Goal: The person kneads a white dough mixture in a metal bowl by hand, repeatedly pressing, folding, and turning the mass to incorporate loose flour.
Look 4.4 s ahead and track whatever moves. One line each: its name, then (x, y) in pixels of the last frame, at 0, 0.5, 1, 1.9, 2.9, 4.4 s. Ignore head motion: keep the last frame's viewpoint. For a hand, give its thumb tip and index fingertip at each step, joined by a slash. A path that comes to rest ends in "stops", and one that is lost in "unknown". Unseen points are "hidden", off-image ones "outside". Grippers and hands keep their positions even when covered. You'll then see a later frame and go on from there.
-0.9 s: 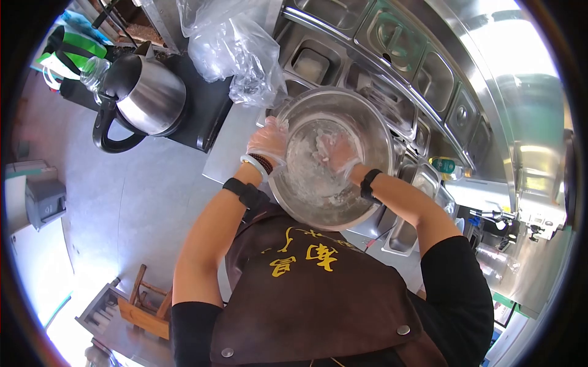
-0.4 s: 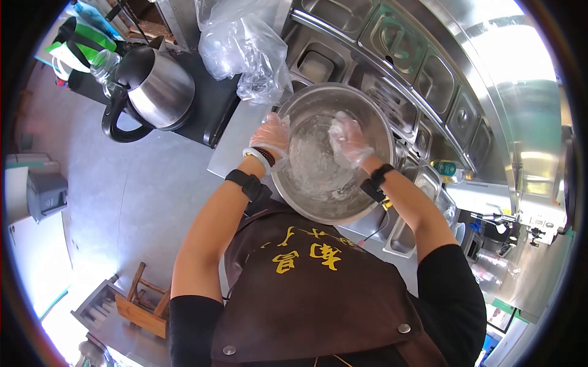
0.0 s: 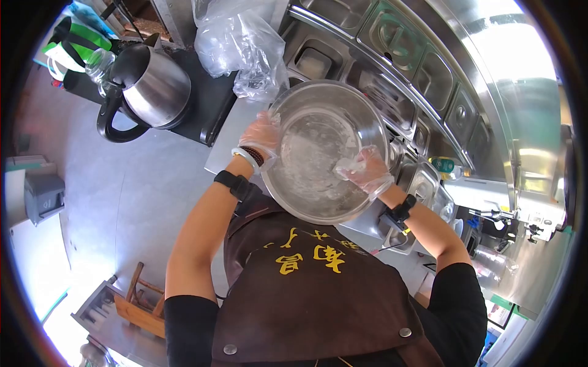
white dough lump: (349, 168) (339, 177) (336, 165) (341, 148) (351, 176) (326, 122)
right hand: (345, 172)/(358, 156) (337, 186)/(342, 160) (331, 168)/(336, 156) (333, 148)/(342, 137) (347, 191)/(354, 161) (319, 127)/(328, 112)

